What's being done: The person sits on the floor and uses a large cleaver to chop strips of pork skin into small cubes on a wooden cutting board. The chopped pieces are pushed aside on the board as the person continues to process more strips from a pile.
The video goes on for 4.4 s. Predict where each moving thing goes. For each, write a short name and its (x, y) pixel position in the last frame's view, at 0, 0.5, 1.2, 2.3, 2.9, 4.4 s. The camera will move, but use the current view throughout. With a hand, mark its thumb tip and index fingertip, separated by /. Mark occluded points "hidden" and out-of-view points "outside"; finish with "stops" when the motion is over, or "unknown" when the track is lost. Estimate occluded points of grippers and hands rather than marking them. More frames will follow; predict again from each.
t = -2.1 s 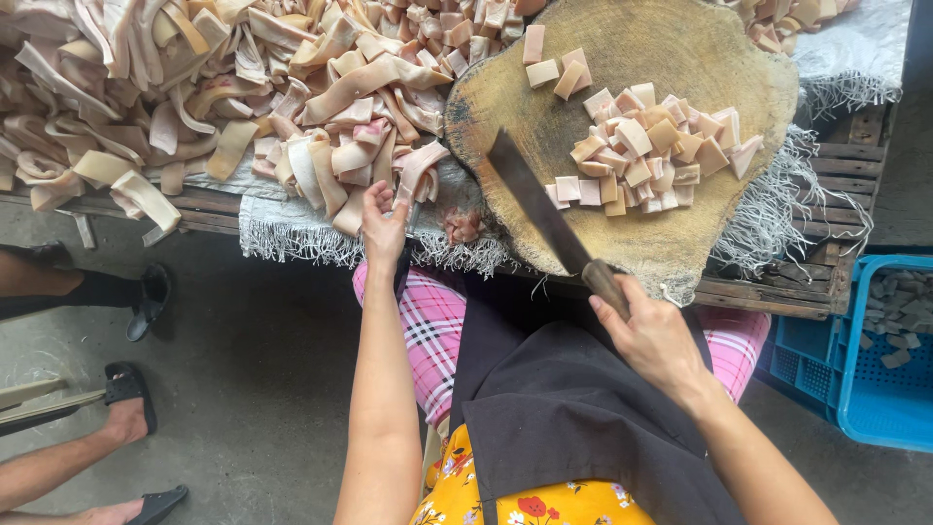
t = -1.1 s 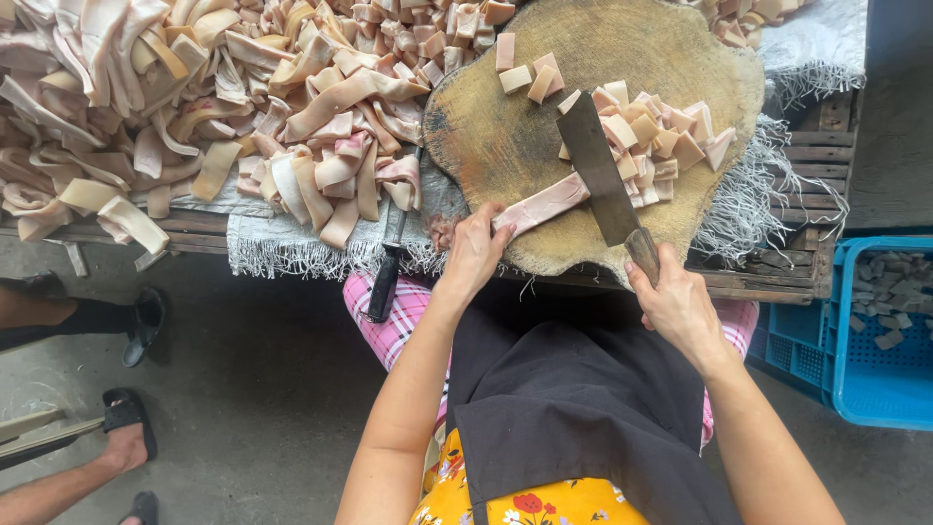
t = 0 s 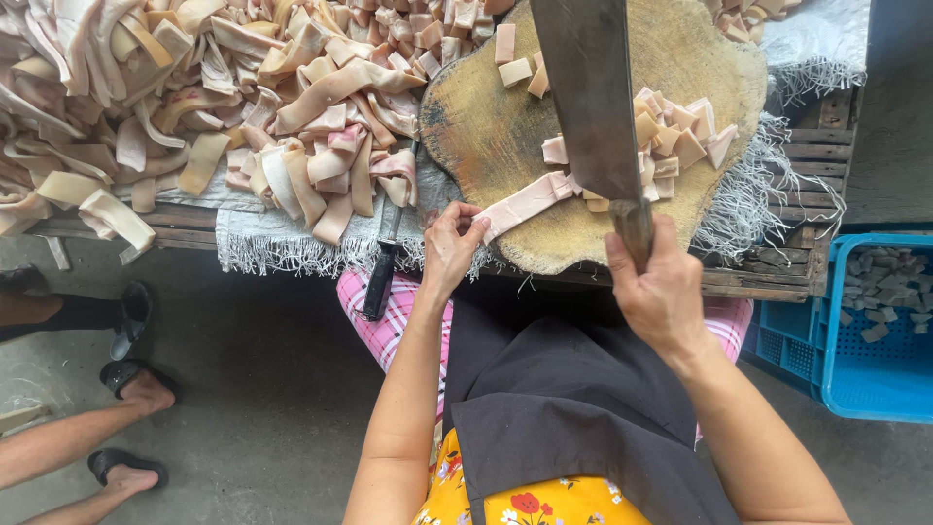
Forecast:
large cleaver: (595, 117) (589, 122) (590, 118) (525, 183) (513, 221) (597, 174)
left hand: (484, 218)/(478, 212) (488, 216)/(481, 210) (510, 213)/(502, 211) (518, 218)/(507, 201) (392, 209)/(373, 187) (388, 165)/(393, 165)
right hand: (612, 239)/(633, 224) (618, 234)/(636, 223) (612, 242)/(636, 222) (567, 262)/(586, 255) (565, 296)/(577, 280) (622, 255)/(642, 258)

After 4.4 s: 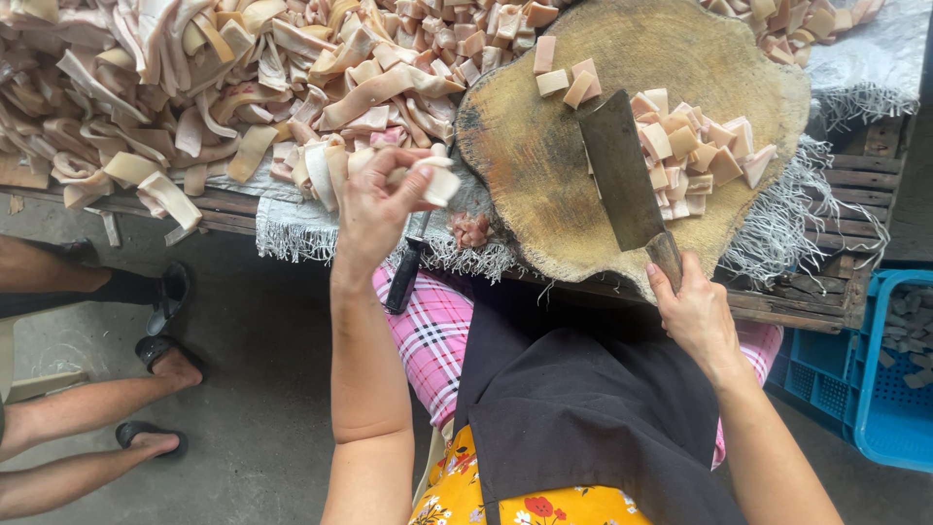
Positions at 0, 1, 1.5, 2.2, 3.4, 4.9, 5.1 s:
large cleaver: (628, 185) (579, 180) (633, 121) (595, 184) (626, 121) (582, 161) (592, 191)
pale pork skin strip: (432, 179) (536, 225) (533, 221) (509, 220) (549, 213) (562, 215) (553, 217)
left hand: (427, 164)/(432, 164) (495, 239)/(494, 229) (490, 234)/(491, 223) (473, 222)/(482, 218) (516, 221)/(510, 214) (540, 211)/(540, 206) (537, 210)/(537, 205)
right hand: (649, 266)/(670, 271) (607, 260)/(634, 253) (642, 231)/(667, 215) (631, 261)/(654, 255) (638, 243)/(662, 230) (604, 270)/(623, 251) (627, 272)/(649, 259)

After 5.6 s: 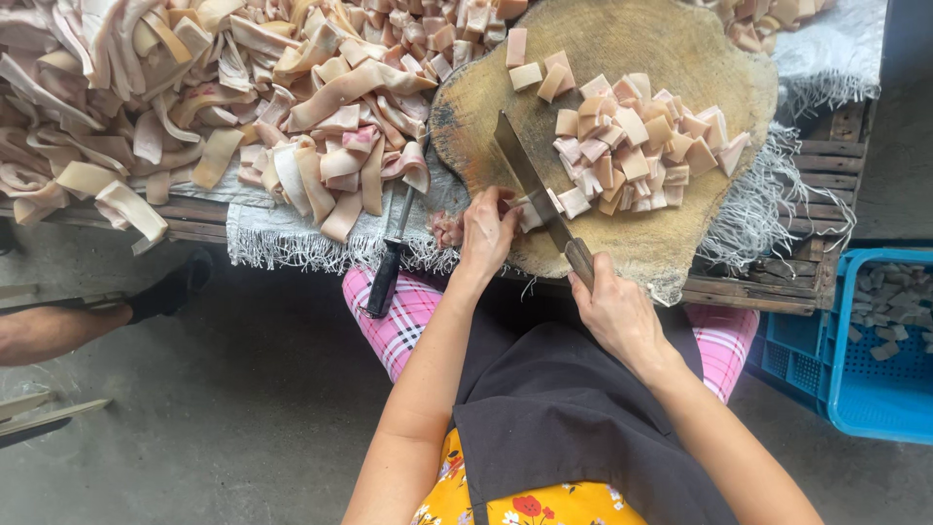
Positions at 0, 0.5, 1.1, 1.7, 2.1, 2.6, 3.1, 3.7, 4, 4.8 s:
large cleaver: (536, 193) (600, 119) (723, 127) outside outside (676, 14) (675, 140) (684, 105) (699, 141) (660, 163)
heap of pork skin cubes: (644, 143) (644, 143) (671, 105) outside outside hidden hidden hidden hidden hidden
long pork skin strip: (334, 93) (334, 93) (334, 93) (334, 93) (334, 93) (334, 93) (334, 93) hidden hidden (573, 215)
left hand: (517, 205)/(511, 191) (520, 205)/(520, 199) (674, 196)/(644, 130) outside outside (515, 66)/outside (365, 42)/(361, 11) (368, 127)/(351, 96) (338, 114)/(335, 108) (533, 224)/(523, 215)
right hand: (572, 276)/(597, 265) (623, 230)/(636, 221) (694, 223)/(720, 221) (651, 5)/(666, 8) (734, 45)/(764, 29) (681, 121)/(704, 88) (680, 261)/(704, 239) (695, 197)/(723, 187) (703, 254)/(730, 245) (676, 257)/(694, 248)

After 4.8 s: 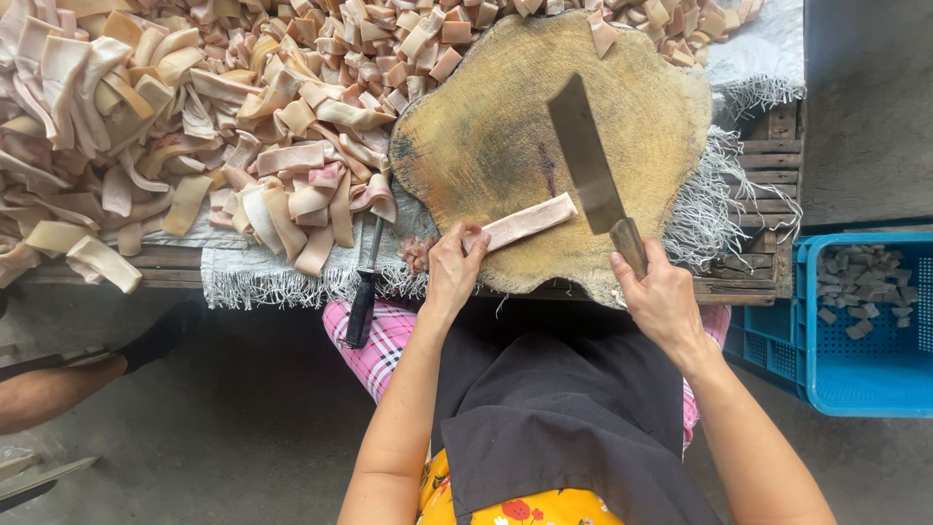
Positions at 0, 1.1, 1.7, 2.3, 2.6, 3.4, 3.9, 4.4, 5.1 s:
large cleaver: (592, 168) (554, 179) (550, 188) (544, 128) (549, 189) (526, 152) (587, 128) (557, 133) (540, 153)
long pork skin strip: (522, 223) (521, 223) (518, 230) (518, 223) (511, 233) (512, 230) (524, 227) (519, 228) (504, 235)
left hand: (484, 235)/(476, 227) (483, 240)/(479, 235) (491, 236)/(488, 228) (482, 232)/(485, 222) (480, 233)/(484, 224) (490, 235)/(492, 222) (504, 229)/(497, 228) (500, 228)/(502, 221) (410, 232)/(402, 211)
right hand: (615, 254)/(634, 243) (588, 259)/(607, 249) (583, 264)/(602, 258) (586, 251)/(605, 236) (589, 266)/(606, 252) (561, 232)/(579, 220) (590, 258)/(611, 238) (590, 256)/(613, 235) (578, 268)/(594, 250)

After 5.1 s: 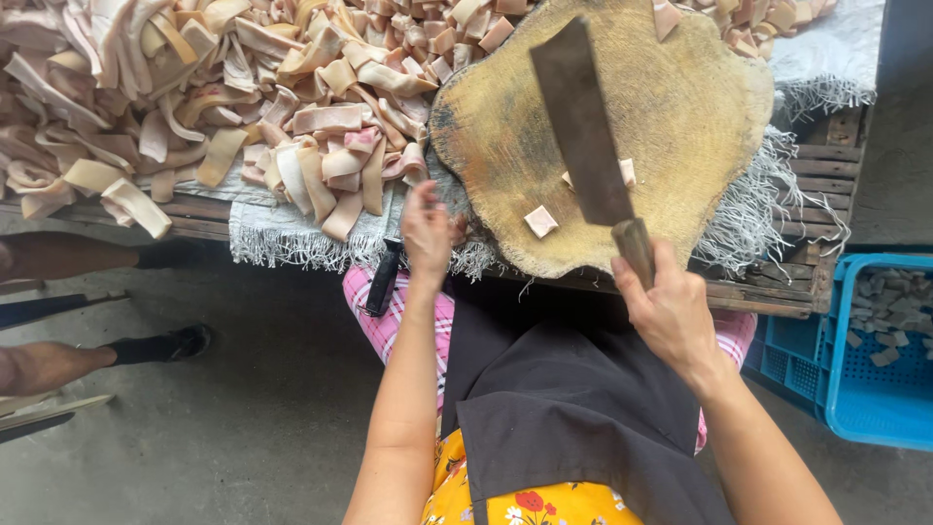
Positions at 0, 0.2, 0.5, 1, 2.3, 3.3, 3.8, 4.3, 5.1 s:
large cleaver: (589, 139) (528, 212) (619, 190) (643, 180) (639, 159) (585, 154) (643, 124) (639, 119) (594, 186)
curled pork skin strip: (410, 162) (410, 162) (406, 166) (529, 184) (552, 222) (564, 215) (565, 214) (557, 218) (553, 219)
left hand: (440, 210)/(434, 188) (396, 183)/(393, 152) (395, 168)/(399, 155) (525, 182)/(518, 170) (510, 227)/(505, 224) (527, 219)/(524, 212) (538, 215)/(534, 211) (537, 213)/(533, 208) (542, 230)/(547, 202)
right hand: (615, 263)/(633, 246) (580, 297)/(593, 277) (643, 272)/(665, 262) (650, 266)/(670, 265) (658, 248)/(675, 248) (609, 257)/(635, 246) (639, 253)/(659, 242) (646, 248)/(673, 235) (620, 268)/(637, 265)

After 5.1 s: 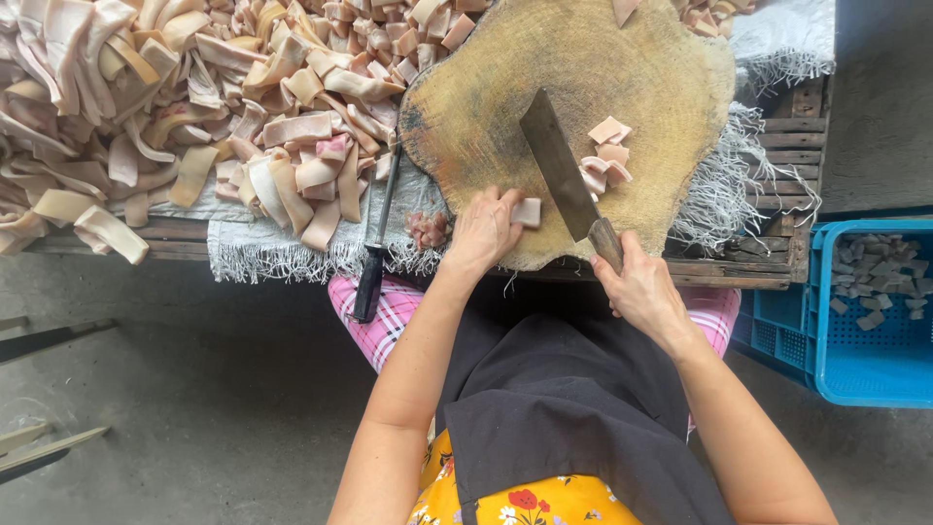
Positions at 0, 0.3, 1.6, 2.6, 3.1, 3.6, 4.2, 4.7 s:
large cleaver: (564, 175) (582, 114) (583, 162) (579, 164) (582, 165) (583, 159) (539, 151) (596, 99)
narrow pork skin strip: hidden hidden hidden hidden (296, 104) (507, 178) (512, 200) (525, 201)
left hand: (517, 222)/(520, 194) (529, 223)/(513, 186) (355, 178)/(341, 161) (370, 178)/(361, 179) (297, 133)/(303, 114) (506, 183)/(511, 183) (480, 209)/(477, 202) (487, 216)/(483, 207)
right hand: (595, 255)/(613, 251) (602, 242)/(625, 227) (602, 247)/(629, 243) (597, 243)/(626, 241) (600, 246)/(626, 249) (603, 241)/(620, 244) (572, 228)/(594, 211) (614, 221)/(637, 206)

